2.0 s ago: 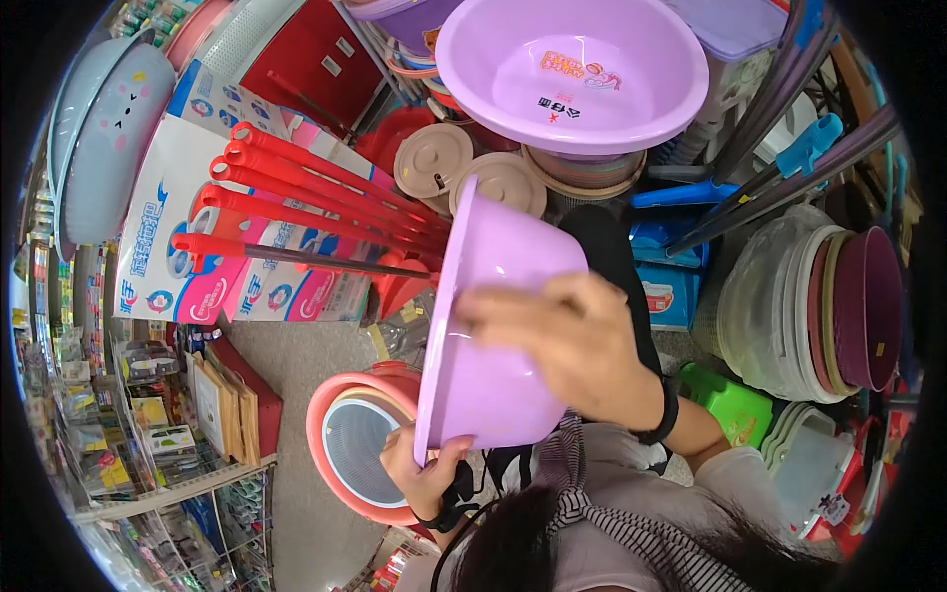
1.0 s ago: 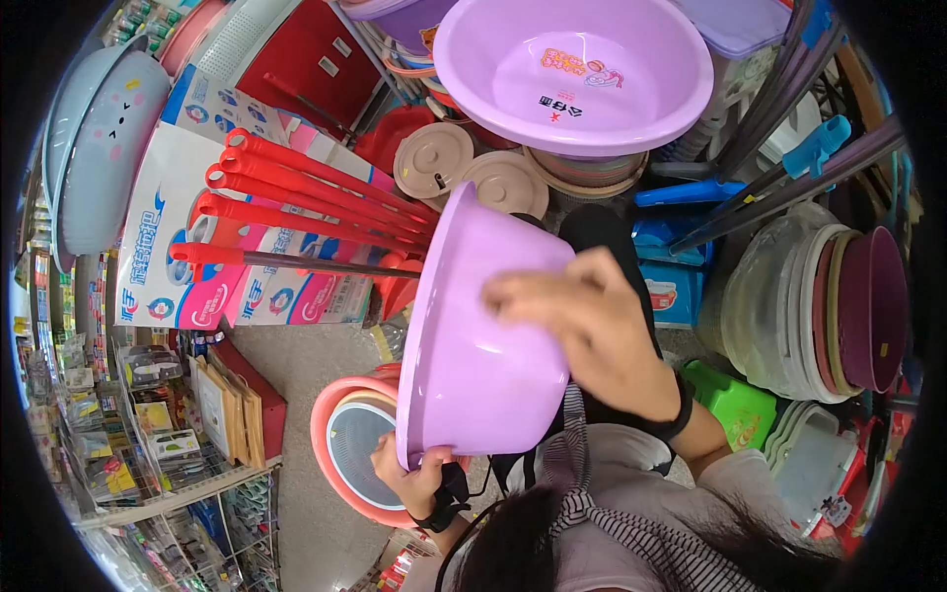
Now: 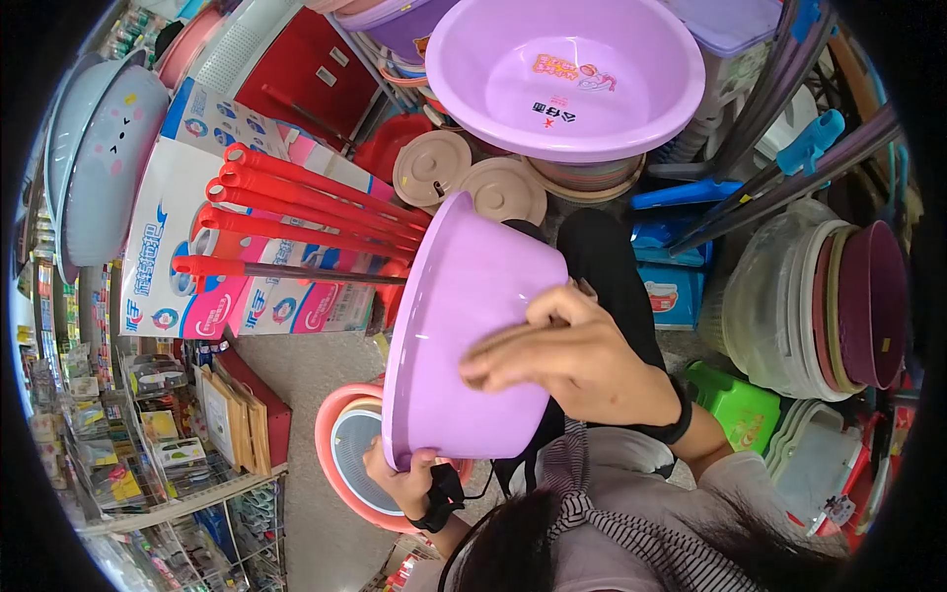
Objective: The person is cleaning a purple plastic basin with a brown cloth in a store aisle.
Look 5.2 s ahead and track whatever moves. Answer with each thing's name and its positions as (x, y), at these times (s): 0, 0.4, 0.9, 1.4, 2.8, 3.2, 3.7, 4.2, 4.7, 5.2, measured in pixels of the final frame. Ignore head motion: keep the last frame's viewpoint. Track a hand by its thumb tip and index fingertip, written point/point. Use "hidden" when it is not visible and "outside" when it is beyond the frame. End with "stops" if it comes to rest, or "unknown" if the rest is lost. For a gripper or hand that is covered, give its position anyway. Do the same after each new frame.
purple plastic basin: (471, 329) (467, 334) (477, 338) (469, 325) (441, 317) (455, 317) (471, 317) (467, 318) (499, 312) (463, 314)
brown cloth: (500, 349) (503, 274) (529, 254) (520, 357) (541, 379) (541, 383) (507, 362) (569, 367) (491, 356) (537, 411)
left hand: (433, 446)/(411, 434) (424, 448)/(409, 432) (436, 455)/(415, 443) (432, 446)/(401, 416) (400, 411)/(392, 400) (418, 408)/(400, 394) (444, 406)/(419, 394) (442, 411)/(419, 398) (455, 407)/(442, 409) (393, 403)/(399, 383)
right hand: (516, 360)/(487, 363) (521, 287)/(501, 276) (535, 266)/(513, 256) (529, 372)/(499, 385) (528, 450)/(499, 450) (563, 433)/(537, 438) (519, 402)/(482, 386) (579, 438)/(554, 448) (509, 409)/(477, 388) (555, 448)/(520, 452)

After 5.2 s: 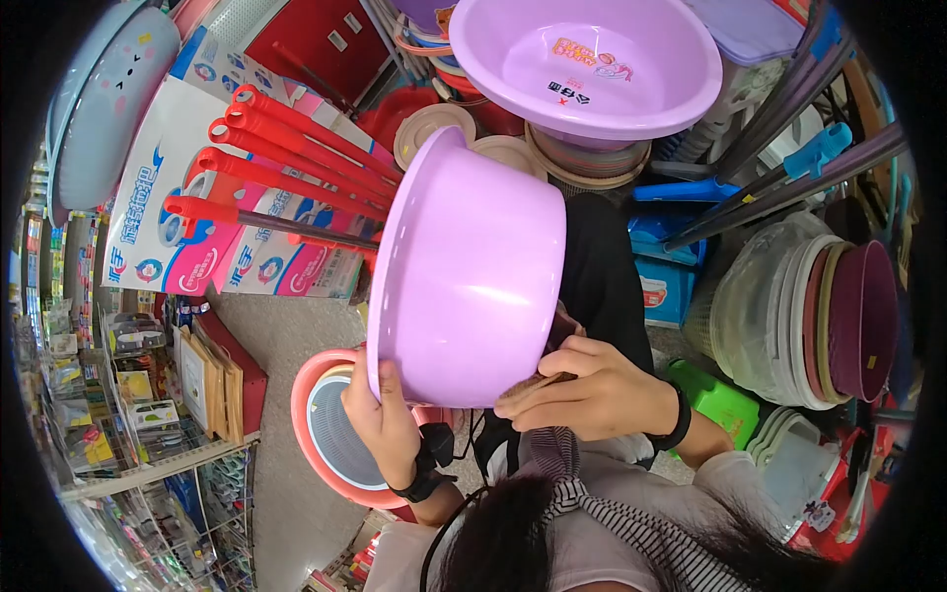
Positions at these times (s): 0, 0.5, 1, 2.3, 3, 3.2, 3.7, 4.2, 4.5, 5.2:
purple plastic basin: (466, 274) (450, 273) (444, 276) (451, 287) (456, 289) (459, 292) (477, 292) (467, 300) (472, 324) (477, 309)
brown cloth: (536, 380) (555, 308) (549, 323) (509, 306) (494, 281) (490, 256) (507, 233) (540, 339) (514, 251) (498, 201)
left hand: (386, 360)/(391, 342) (369, 358)/(377, 340) (362, 372)/(369, 352) (440, 392)/(411, 376) (444, 410)/(417, 395) (445, 417)/(421, 402) (459, 420)/(436, 414) (426, 421)/(388, 391) (434, 424)/(400, 412) (443, 421)/(409, 407)
right hand: (551, 422)/(516, 422) (563, 367)/(550, 354) (551, 400)/(520, 401) (517, 364)/(515, 353) (522, 328)/(507, 314) (517, 303)/(499, 292) (524, 284)/(512, 263) (488, 442)/(456, 431) (523, 305)/(505, 271) (506, 253)/(487, 222)

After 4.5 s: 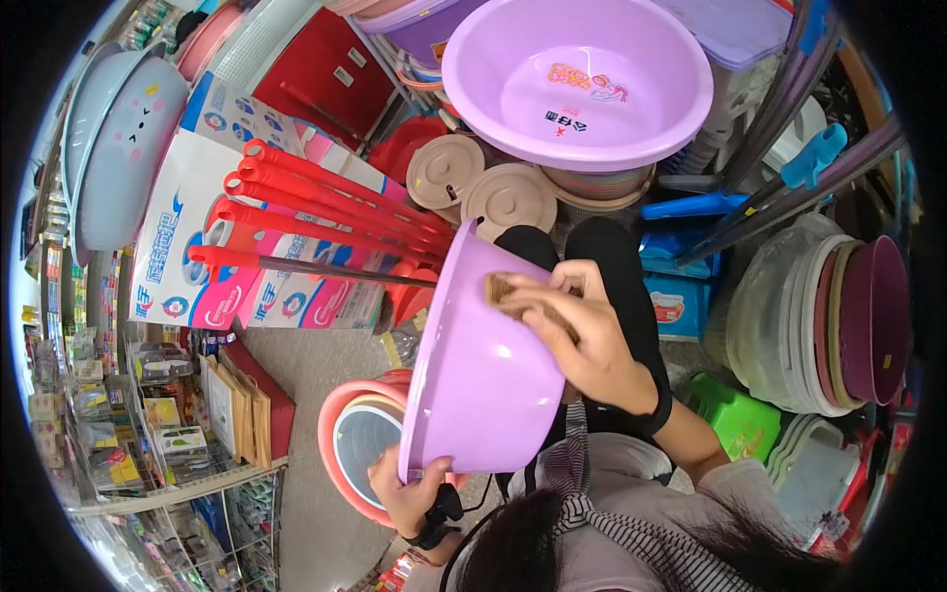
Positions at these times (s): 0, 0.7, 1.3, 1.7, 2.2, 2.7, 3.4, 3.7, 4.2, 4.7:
purple plastic basin: (481, 358) (486, 344) (500, 345) (492, 344) (493, 362) (480, 361) (484, 324) (482, 334) (571, 345) (529, 357)
brown cloth: (511, 293) (490, 250) (585, 276) (530, 307) (594, 286) (574, 305) (500, 261) (547, 283) (687, 287) (635, 384)
left hand: (447, 451)/(416, 441) (455, 449)/(425, 436) (447, 448)/(432, 432) (447, 449)/(420, 425) (432, 434)/(422, 423) (418, 429)/(406, 417) (434, 429)/(419, 422) (421, 428)/(413, 429) (516, 437)/(491, 414) (436, 433)/(438, 404)
right hand: (522, 343)/(503, 313) (500, 299)/(481, 270) (523, 350)/(492, 340) (520, 358)/(495, 342) (517, 321)/(494, 289) (504, 360)/(475, 330) (529, 313)/(496, 285) (528, 326)/(496, 306) (702, 306)/(692, 287) (602, 468)/(583, 459)

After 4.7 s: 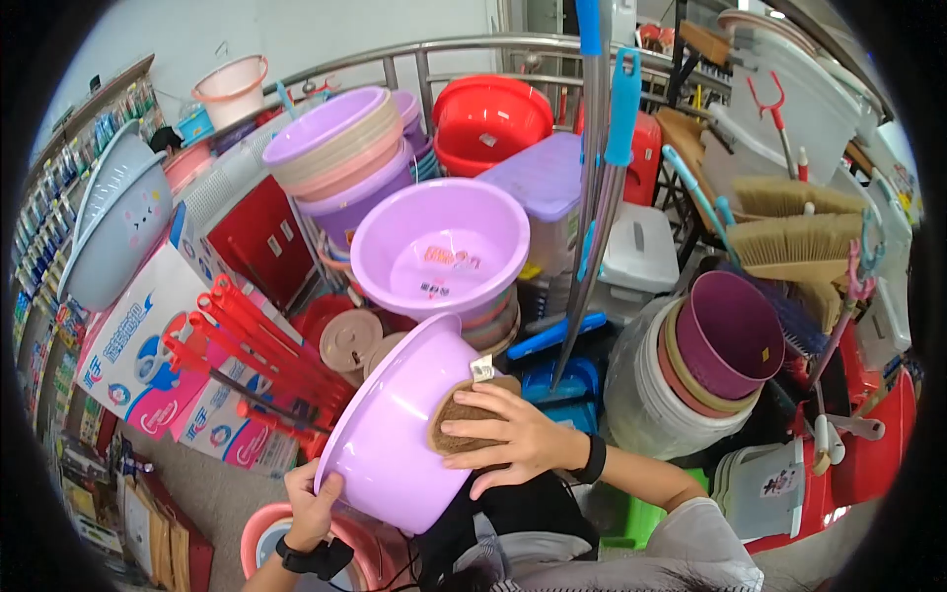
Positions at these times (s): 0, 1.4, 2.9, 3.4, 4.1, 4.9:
purple plastic basin: (407, 426) (452, 402) (462, 403) (444, 393) (425, 401) (442, 432)
brown cloth: (471, 414) (484, 413) (479, 424) (472, 413) (452, 394) (507, 305)
left hand: (345, 476)/(347, 470) (403, 412)/(399, 402) (398, 417)/(398, 413) (398, 414)/(394, 404) (394, 451)/(375, 419) (347, 501)/(367, 507)
right hand: (475, 492)/(445, 464) (533, 402)/(592, 275) unknown

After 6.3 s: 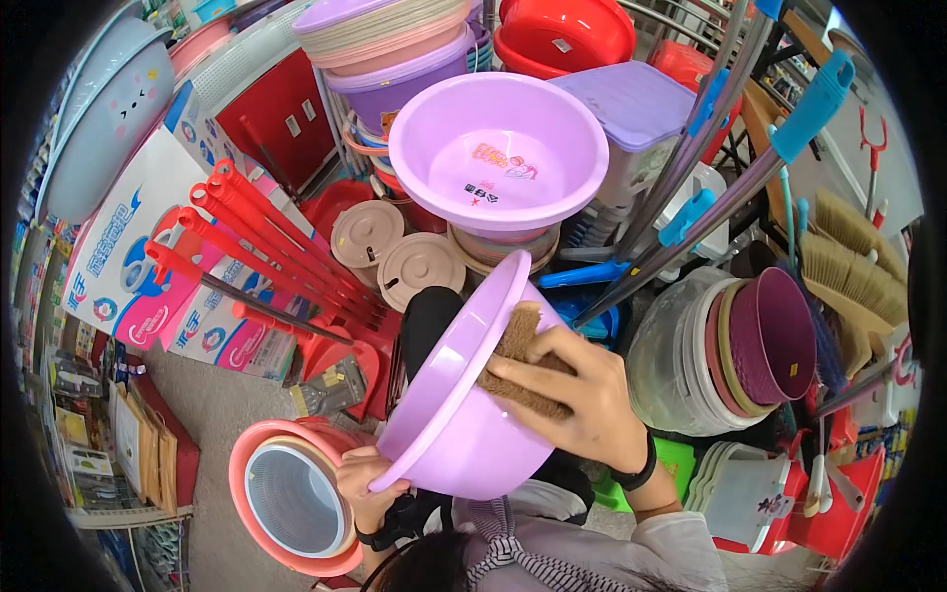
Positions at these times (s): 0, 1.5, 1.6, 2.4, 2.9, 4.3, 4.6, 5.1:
purple plastic basin: (476, 388) (439, 412) (435, 414) (410, 405) (410, 393) (424, 372) (385, 313) (382, 306)
brown cloth: (521, 367) (541, 297) (530, 289) (510, 282) (499, 326) (474, 313) (430, 397) (432, 354)
left hand: (421, 481)/(397, 471) (306, 460)/(325, 473) (294, 478)/(321, 472) (276, 487)/(314, 485) (285, 434)/(304, 457) (397, 477)/(372, 444) (367, 434)/(337, 410) (370, 430)/(349, 410)
right hand: (508, 393)/(496, 359) (525, 314)/(523, 283) (520, 302)/(517, 279) (502, 310)/(499, 280) (493, 368)/(487, 318) (481, 369)/(453, 320) (439, 452)/(384, 440) (456, 423)/(408, 397)

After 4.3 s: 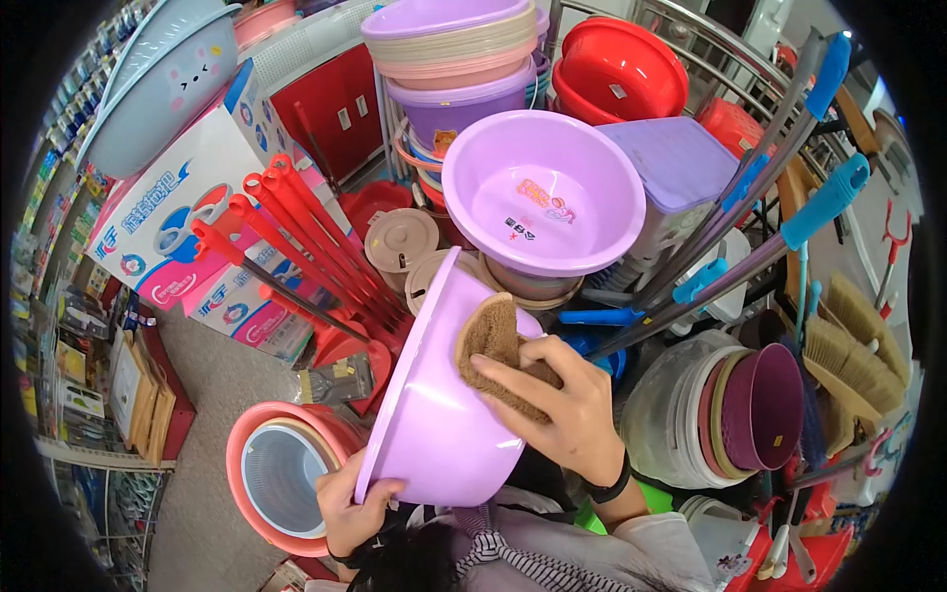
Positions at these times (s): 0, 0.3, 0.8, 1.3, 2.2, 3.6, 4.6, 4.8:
purple plastic basin: (444, 392) (418, 335) (417, 329) (428, 331) (454, 349) (432, 385) (405, 400) (414, 391)
brown cloth: (500, 355) (447, 416) (456, 380) (510, 316) (513, 344) (468, 374) (436, 336) (475, 309)
left hand: (404, 479)/(386, 447) (385, 439)/(360, 414) (389, 436)/(371, 414) (393, 448)/(378, 431) (409, 465)/(405, 431) (371, 465)/(352, 441) (360, 466)/(334, 460) (352, 444)/(338, 443)
right hand: (497, 401)/(483, 360) (445, 464)/(403, 448) (465, 442)/(430, 415) (493, 383)/(485, 348) (499, 385)/(495, 350) (471, 411)/(451, 379) (450, 375)/(438, 347) (470, 333)/(468, 302)

